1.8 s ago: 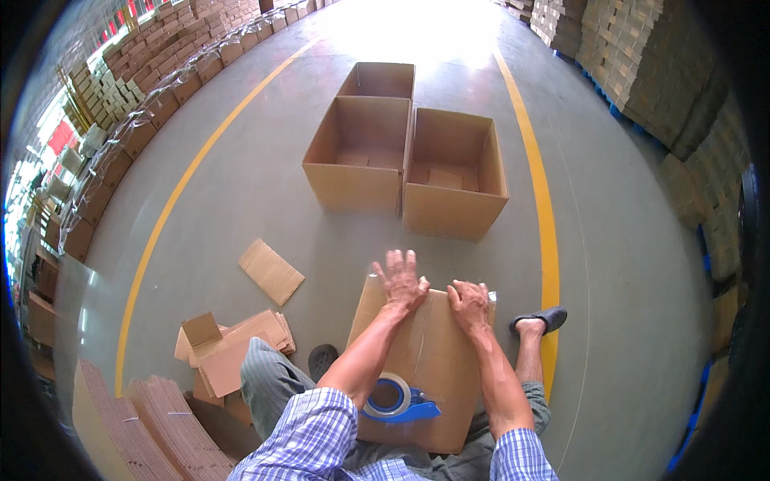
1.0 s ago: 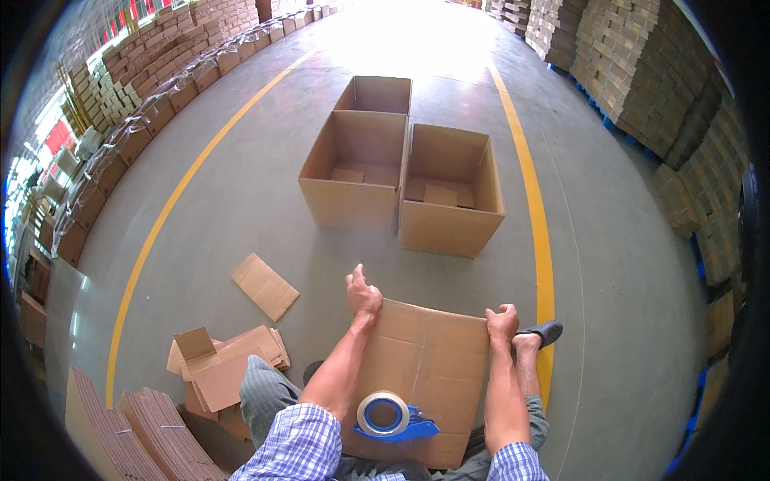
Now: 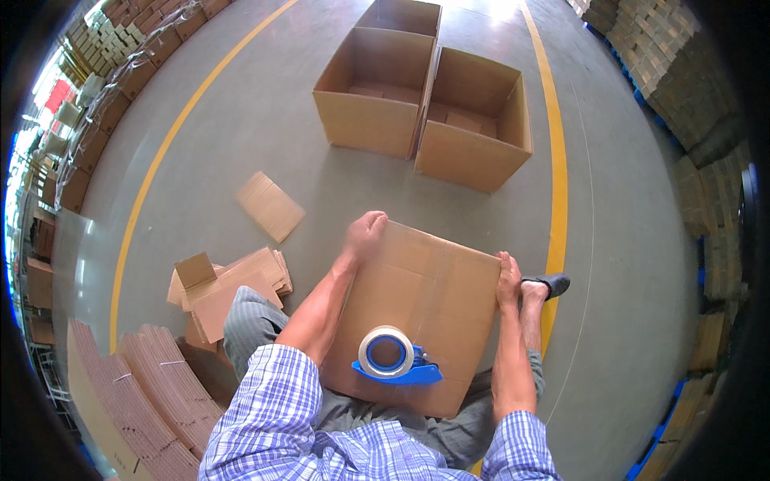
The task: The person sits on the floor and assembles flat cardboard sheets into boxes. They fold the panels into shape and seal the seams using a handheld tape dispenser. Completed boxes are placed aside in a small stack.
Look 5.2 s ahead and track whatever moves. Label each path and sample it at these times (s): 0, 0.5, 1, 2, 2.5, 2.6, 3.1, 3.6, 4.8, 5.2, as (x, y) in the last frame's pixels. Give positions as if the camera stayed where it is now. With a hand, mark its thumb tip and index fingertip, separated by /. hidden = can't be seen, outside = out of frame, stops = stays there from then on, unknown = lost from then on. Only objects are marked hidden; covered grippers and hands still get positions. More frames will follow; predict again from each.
taped cardboard box: (415, 315) (414, 311) (379, 287) (376, 276) (459, 255) (452, 262) (446, 228) (423, 232) (462, 216) (465, 210)
blue tape dispenser: (395, 360) (395, 360) (324, 309) (259, 267) (253, 276) (253, 279) (270, 288) (274, 285) (200, 315) (205, 314)
left hand: (382, 213)/(381, 213) (369, 276)/(361, 266) (322, 333)/(320, 316) (284, 281)/(272, 272) (267, 281)/(261, 271) (265, 284)/(261, 275) (275, 293)/(270, 285) (275, 283)/(270, 278) (216, 326)/(212, 324) (225, 331)/(219, 330)
right hand: (506, 254)/(503, 252) (489, 319)/(486, 315) (431, 318)/(431, 310) (474, 273)/(460, 281) (388, 329)/(401, 309) (393, 338)/(411, 302) (477, 300)/(493, 302) (419, 304)/(443, 296) (509, 283)/(509, 279) (514, 272)/(516, 273)

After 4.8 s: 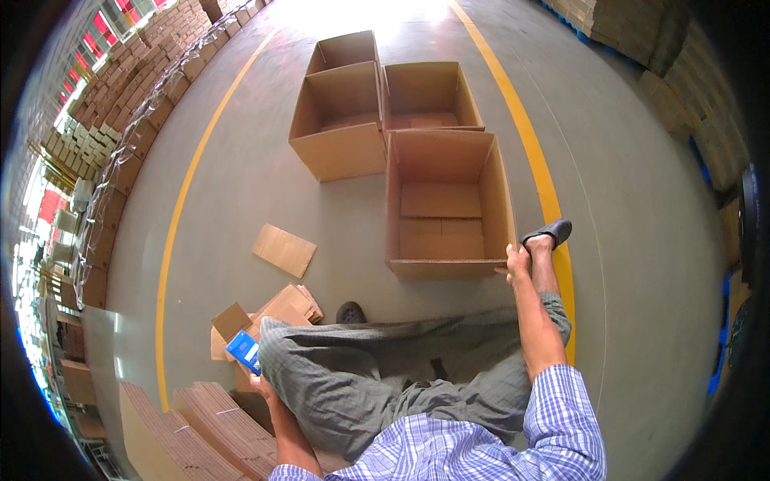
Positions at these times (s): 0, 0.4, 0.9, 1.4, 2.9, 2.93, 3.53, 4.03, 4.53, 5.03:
taped cardboard box: (448, 202) (449, 195) (444, 171) (443, 158) (427, 135) stops
blue tape dispenser: (245, 352) (250, 350) (254, 351) (257, 346) (305, 375) (310, 377) (329, 392) stops
small cardboard insert sheet: (274, 319) (274, 319) (274, 319) (274, 319) (274, 319) (274, 319) (274, 319) (275, 338) (258, 359) (314, 168)
open cardboard box: (431, 99) (431, 99) (426, 79) (423, 72) (411, 52) stops
left hand: (262, 360)/(258, 361) (271, 363)/(266, 366) (274, 362)/(268, 365) (277, 358)/(270, 361) (326, 380)/(313, 383) (332, 383)/(319, 386) (327, 384)/(323, 390) (271, 370)/(270, 371) (251, 386)/(252, 389) (299, 217)/(301, 216)
right hand: (509, 244)/(510, 241) (510, 232)/(514, 233) (506, 200)/(508, 200) (505, 182)/(513, 183) (468, 289)/(464, 293) (462, 310)/(460, 314) (461, 337)/(460, 336) (457, 357)/(462, 351) (449, 355)/(451, 349) (437, 344)/(439, 338)

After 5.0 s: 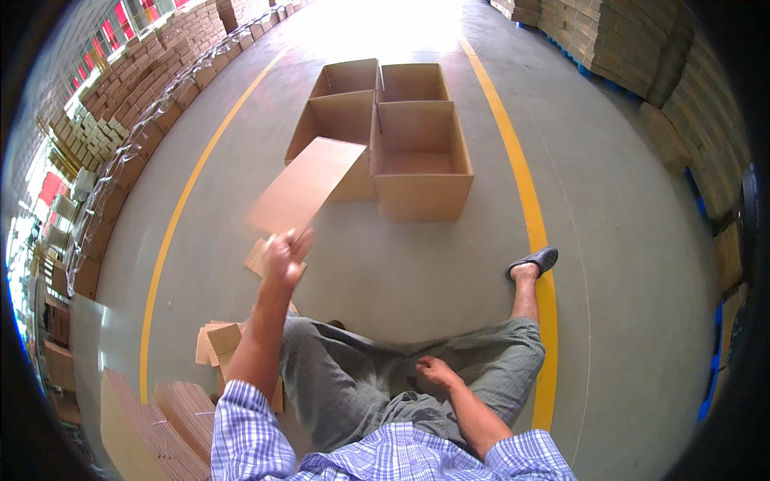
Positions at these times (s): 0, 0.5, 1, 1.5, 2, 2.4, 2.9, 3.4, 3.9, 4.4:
small cardboard insert sheet: (306, 186) (420, 153) hidden hidden hidden hidden hidden hidden hidden hidden
cardboard box with EAC mark: (124, 445) (124, 445) (124, 445) (124, 445) outside outside outside outside (78, 416) (379, 280)
left hand: (288, 232)/(291, 231) (445, 242)/(448, 242) (388, 387)/(390, 374) (158, 447)/(143, 445) outside outside (140, 411)/(123, 416) (121, 380)/(115, 377) (130, 277)/(127, 250) (555, 344)/(554, 329)
right hand: (416, 366)/(419, 361) (419, 359)/(422, 354) (426, 366)/(430, 363) (457, 333)/(459, 333) (439, 336)/(440, 336) (438, 336)/(438, 337) (440, 337)/(440, 337) (428, 339)/(428, 338) (394, 346)/(388, 337) (431, 326)/(443, 289)

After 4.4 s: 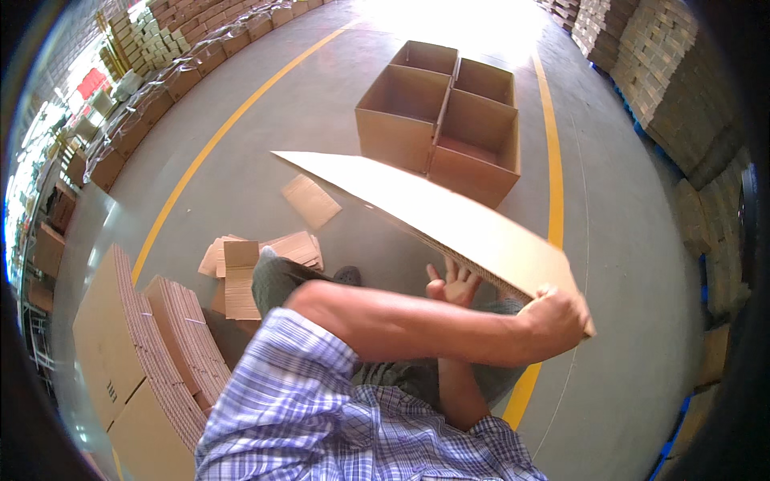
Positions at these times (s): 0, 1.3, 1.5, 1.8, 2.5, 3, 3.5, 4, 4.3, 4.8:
taped cardboard box: (475, 147) (478, 140) (480, 136) (481, 130) (478, 122) stops
cardboard box with EAC mark: (439, 219) (422, 213) (422, 201) (426, 189) (431, 166) (396, 234) (364, 237) (399, 248) (424, 254) (434, 251)
open cardboard box: (401, 117) (402, 113) (401, 109) (403, 105) (407, 97) (407, 103) stops
open cardboard box: (485, 82) (482, 76) (482, 72) (480, 69) (478, 66) (486, 66) stops
left hand: (555, 323)/(558, 309) (346, 240)/(347, 239) (350, 224)/(351, 223) (360, 218)/(360, 218) (375, 180)/(377, 181) (354, 240)/(348, 246) (400, 243)/(391, 238) (414, 253)/(381, 224) (386, 263)/(389, 228) (329, 198)/(324, 182)
right hand: (462, 276)/(475, 254) (463, 274)/(458, 268) (464, 260)/(459, 255) (472, 250)/(467, 245) (483, 209)/(480, 210) (443, 276)/(442, 274) (410, 302)/(426, 274) (422, 275)/(428, 268) (470, 261)/(477, 243) (541, 277)/(556, 256)

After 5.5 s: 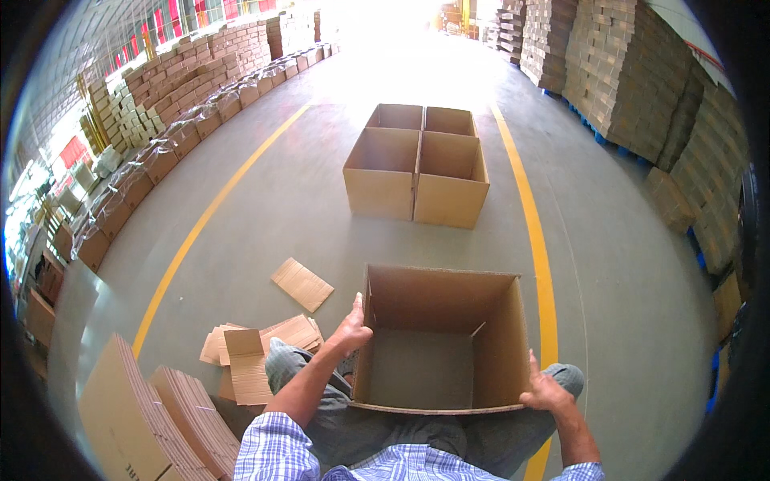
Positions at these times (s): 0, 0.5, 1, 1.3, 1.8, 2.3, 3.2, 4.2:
cardboard box with EAC mark: (440, 339) (433, 344) (436, 344) (437, 340) (438, 333) (440, 329) (450, 346) (439, 358)
left hand: (366, 332)/(356, 297) (369, 330)/(360, 294) (376, 337)/(371, 300) (430, 347)/(420, 317) (422, 406)/(419, 392) (421, 326)/(415, 320) (397, 312)/(392, 318) (368, 328)/(365, 341)
right hand: (523, 397)/(536, 353) (467, 388)/(459, 358) (453, 324)/(456, 295) (447, 332)/(447, 305) (430, 360)/(423, 335) (467, 272)/(465, 255) (515, 325)/(523, 325) (517, 332)/(511, 349)

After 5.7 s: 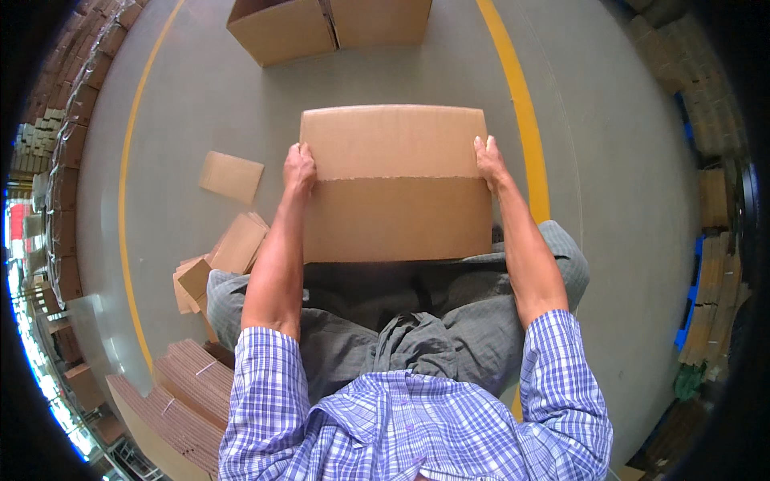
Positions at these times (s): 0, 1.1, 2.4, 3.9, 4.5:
blue tape dispenser: (302, 328) (302, 328) (302, 328) (250, 304) (383, 218)
cardboard box with EAC mark: (396, 183) (395, 186) (394, 223) (398, 229) (391, 233)
left hand: (304, 143)/(305, 149) (299, 142)/(315, 157) (370, 205)/(343, 184) (254, 314)/(228, 305) (382, 261)/(383, 230)
right hand: (478, 137)/(485, 137) (483, 131)/(478, 144) (417, 211)/(419, 186) (429, 217)/(434, 212) (468, 195)/(492, 190)

